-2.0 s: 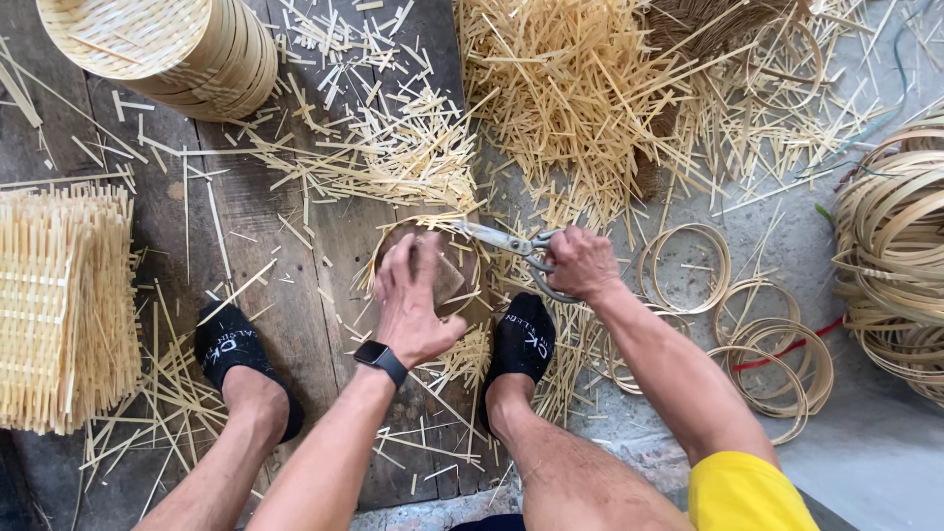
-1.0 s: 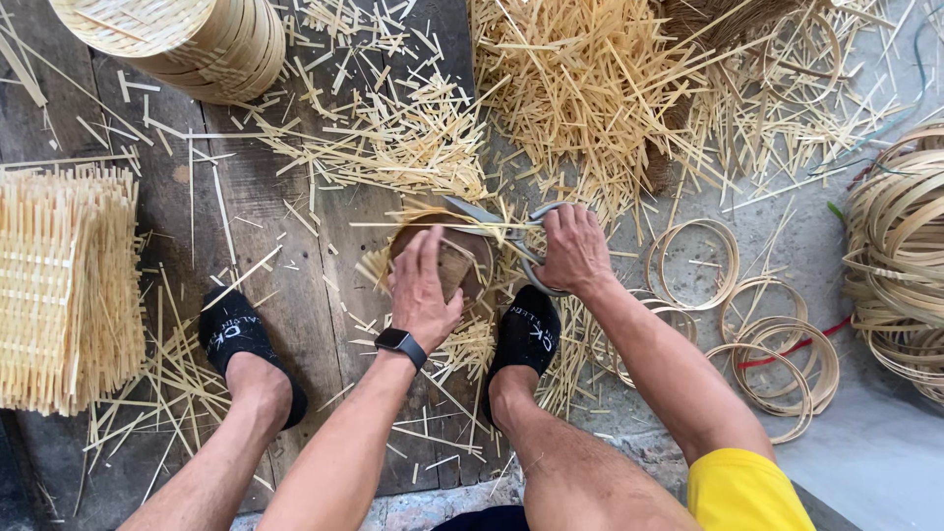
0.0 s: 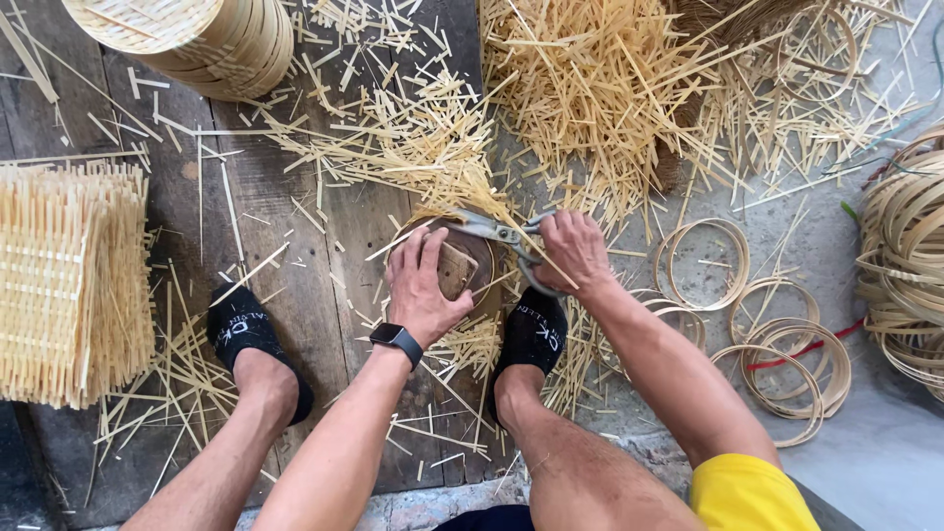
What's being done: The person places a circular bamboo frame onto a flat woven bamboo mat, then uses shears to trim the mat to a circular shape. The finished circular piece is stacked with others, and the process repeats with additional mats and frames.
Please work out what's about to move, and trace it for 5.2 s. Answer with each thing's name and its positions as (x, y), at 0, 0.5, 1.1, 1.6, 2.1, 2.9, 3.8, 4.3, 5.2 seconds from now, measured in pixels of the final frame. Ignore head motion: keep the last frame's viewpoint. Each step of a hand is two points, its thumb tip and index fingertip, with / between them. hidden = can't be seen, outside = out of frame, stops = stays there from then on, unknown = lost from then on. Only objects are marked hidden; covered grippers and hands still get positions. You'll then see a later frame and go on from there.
metal shears: (510, 237) (522, 240) (533, 238) (559, 211) (575, 202) stops
round wooden mold with block handle: (448, 264) (444, 263) (442, 263) (454, 265) (460, 278) (444, 278) (449, 266) (470, 274) (495, 291)
round woven bamboo tray: (443, 261) (438, 263) (437, 263) (448, 265) (460, 273) (444, 276) (427, 254) (420, 261) (318, 102)
left hand: (465, 294)/(441, 228) (473, 287)/(434, 221) (454, 308)/(466, 239) (464, 292)/(457, 224) (464, 225)/(458, 215) (402, 270)/(390, 263) (405, 290)/(404, 270) (372, 237)/(382, 261) (295, 190)/(320, 172)
right hand: (547, 250)/(557, 233) (548, 244)/(561, 232) (564, 247)/(574, 239) (568, 234)/(587, 230) (494, 254)/(497, 255) (491, 268)/(495, 267) (496, 270)/(502, 245) (482, 295)/(481, 251) (527, 302)/(505, 262)

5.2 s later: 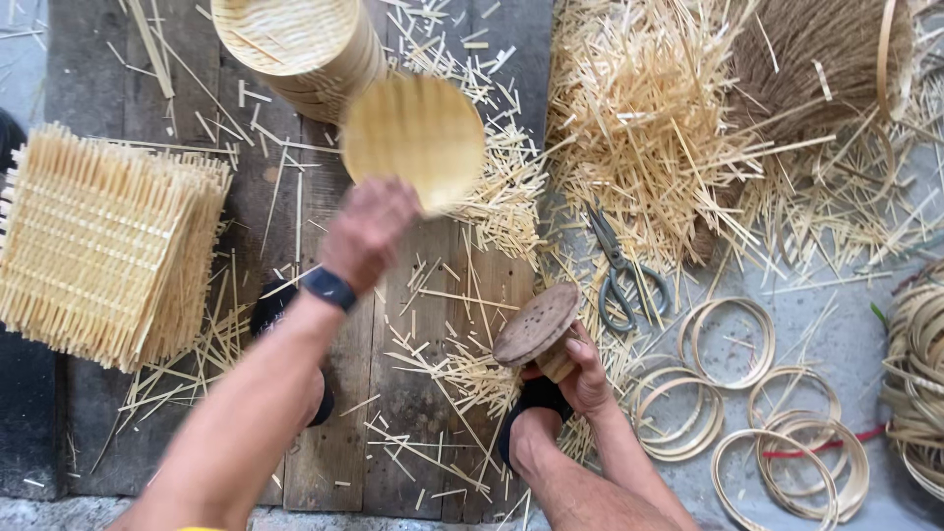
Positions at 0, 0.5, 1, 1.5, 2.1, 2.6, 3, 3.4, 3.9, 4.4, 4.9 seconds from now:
round wooden mold with block handle: (541, 330) (534, 331) (535, 332) (492, 306) (477, 285) (475, 286) hidden hidden hidden hidden hidden
round woven bamboo tray: (413, 143) outside (265, 4) (298, 14) stops
woven bamboo mat: (96, 236) (96, 236) (96, 236) (96, 236) (81, 241) (70, 234) (463, 299) (476, 288) (481, 270) stops
circular bamboo frame: (774, 482) (774, 482) (774, 482) (774, 482) (774, 482) (774, 482) (774, 482) (774, 482) (774, 482) (808, 470) (772, 478)
left hand: (384, 211)/(409, 200) (270, 59)/(291, 53) (272, 77)/(291, 65) (455, 274)/(458, 269) (179, 275)/(87, 249) (18, 243)/(17, 252) (455, 359)/(474, 326) (426, 295)/(402, 271) (421, 274)/(399, 250) (369, 264)/(351, 249) (656, 300)/(653, 274)
right hand: (572, 344)/(552, 306) (565, 345)/(546, 307) (565, 345)/(545, 309) (543, 306)/(506, 287) (529, 318)/(512, 328) (536, 317)/(517, 323) (575, 298)/(532, 295) (527, 296)/(530, 287) (573, 286)/(587, 274) (741, 380)/(738, 369) (673, 374)/(673, 346)

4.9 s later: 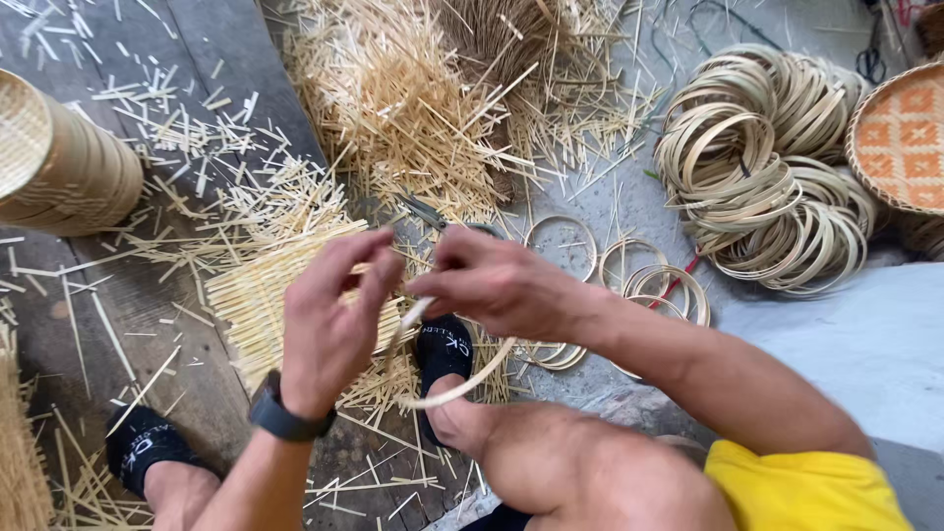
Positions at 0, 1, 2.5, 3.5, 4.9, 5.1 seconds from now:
woven bamboo mat: (288, 305) (288, 305) (288, 305) (288, 305) (312, 305) (297, 303)
circular bamboo frame: (457, 351) (239, 408) (294, 310) (296, 315) (297, 304) (282, 307)
left hand: (377, 262)/(384, 243) (189, 319)/(197, 350) (262, 317)/(250, 311) (264, 321)/(253, 313) (292, 252)/(296, 253) (299, 283)/(280, 258)
right hand: (436, 312)/(421, 291) (329, 269)/(326, 306) (356, 274)/(356, 266) (350, 281)/(355, 260) (310, 236)/(316, 259) (399, 206)/(420, 212)

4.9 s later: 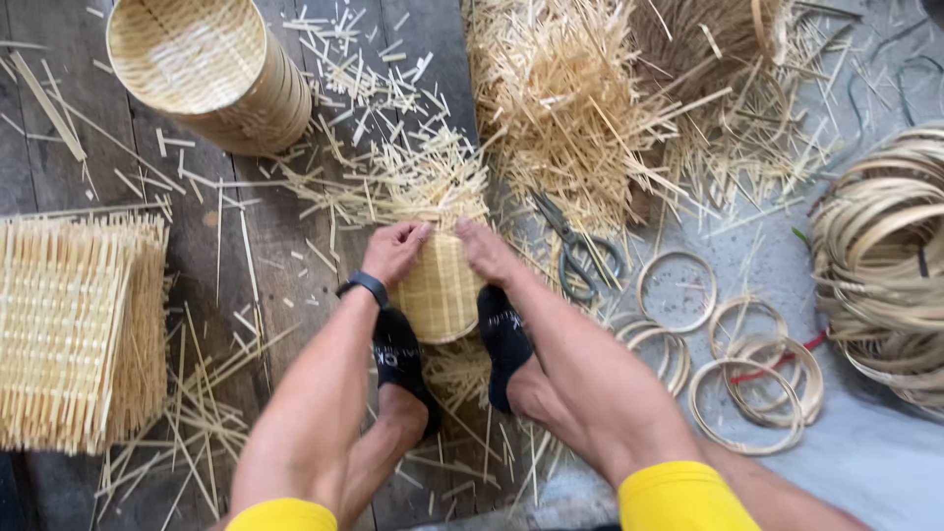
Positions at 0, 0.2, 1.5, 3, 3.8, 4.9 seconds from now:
metal shears: (571, 240) (571, 240) (525, 285) (517, 272) stops
woven bamboo mat: (437, 283) (433, 279) (447, 293) (454, 289) (453, 300) (446, 299)
circular bamboo frame: (437, 283) (433, 279) (447, 293) (454, 289) (453, 300) (447, 299)
left hand: (429, 226)/(429, 227) (436, 261)/(426, 231) (488, 315)/(428, 270) (479, 321)/(434, 266) (452, 345)/(468, 278) (480, 320)/(431, 264)
right hand: (455, 216)/(448, 239) (555, 214)/(569, 224) (531, 306)/(561, 281) (537, 284)/(553, 273) stops

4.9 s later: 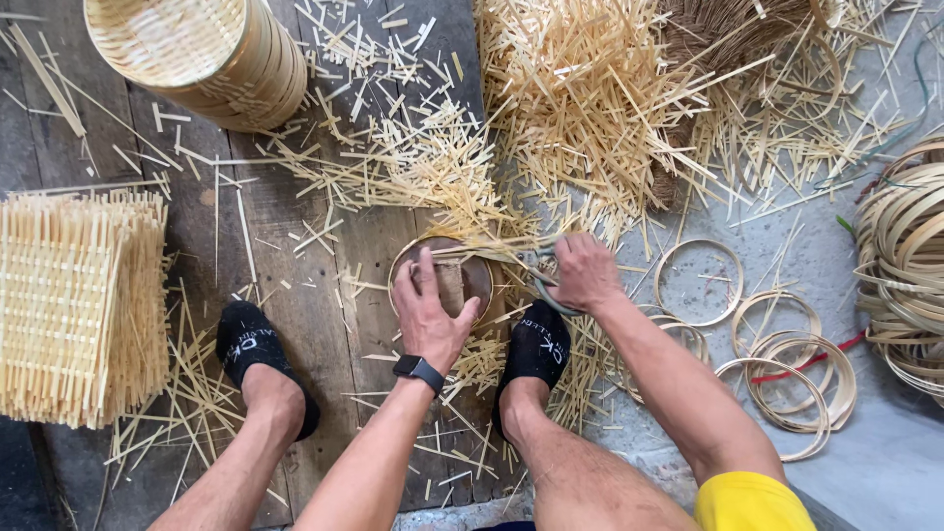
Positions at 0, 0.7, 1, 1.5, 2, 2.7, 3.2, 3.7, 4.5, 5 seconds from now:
metal shears: (524, 257) (518, 266) (520, 265) (601, 232) stops
round wooden mold with block handle: (445, 283) (453, 291) (455, 294) (458, 290) (466, 304) (462, 301) (455, 282) (452, 293) (542, 258) (583, 260)
woven bamboo mat: (441, 280) (445, 288) (450, 291) (458, 288) (472, 297) (464, 299) (456, 286) (451, 295) (426, 276) (417, 252)
circular bamboo frame: (441, 280) (445, 288) (450, 291) (458, 288) (472, 297) (464, 299) (456, 286) (451, 295) (426, 276) (417, 252)
left hand: (476, 303)/(424, 244) (460, 320)/(442, 247) (457, 328)/(467, 257) (471, 297)/(426, 250) (462, 254)/(454, 248) (422, 298)/(414, 290) (429, 311)/(440, 308) (426, 307)/(425, 299) (378, 239)/(383, 276) (451, 286)/(456, 261)
right hand: (550, 270)/(566, 255) (546, 273)/(565, 264) (540, 279)/(566, 255) (586, 263)/(631, 247) (504, 288)/(510, 283) (506, 297)/(513, 288) (501, 304)/(495, 307) (504, 286)/(506, 278) (550, 274)/(574, 231) (564, 279)/(622, 230)

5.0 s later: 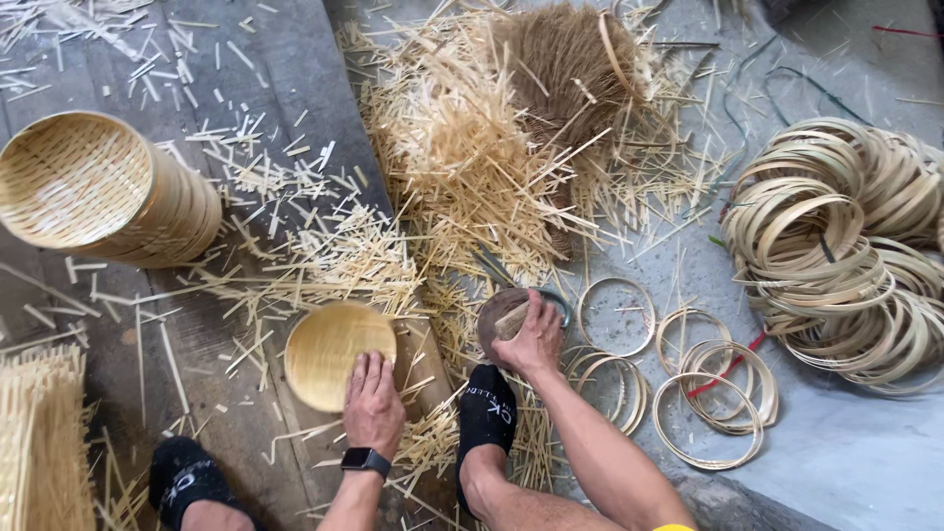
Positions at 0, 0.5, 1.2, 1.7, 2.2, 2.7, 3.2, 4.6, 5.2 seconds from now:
round wooden mold with block handle: (510, 323) (517, 327) (515, 331) (445, 353) (375, 381) (372, 379) (372, 379) hidden hidden
woven bamboo mat: (339, 355) (82, 175) (62, 187) (53, 173) (53, 173) (53, 173) (53, 173) (53, 173) hidden
circular bamboo frame: (339, 355) (82, 175) (62, 187) (53, 173) (53, 173) (53, 173) (53, 173) (53, 173) hidden
woven bamboo mat: outside outside outside outside outside outside outside (375, 369) (360, 371)
left hand: (386, 378)/(387, 353) (110, 257)/(133, 241) (77, 257)/(101, 241) (358, 341)/(353, 327) (227, 397)/(198, 383) outside outside (324, 394)/(313, 387) (263, 397)/(237, 387)
right hand: (496, 345)/(535, 289) (502, 349)/(539, 291) (503, 353)/(536, 294) (467, 353)/(451, 305) (417, 357)/(411, 360) (437, 367)/(431, 371) (434, 370)/(428, 370) (429, 364)/(431, 348) (640, 349)/(636, 340)

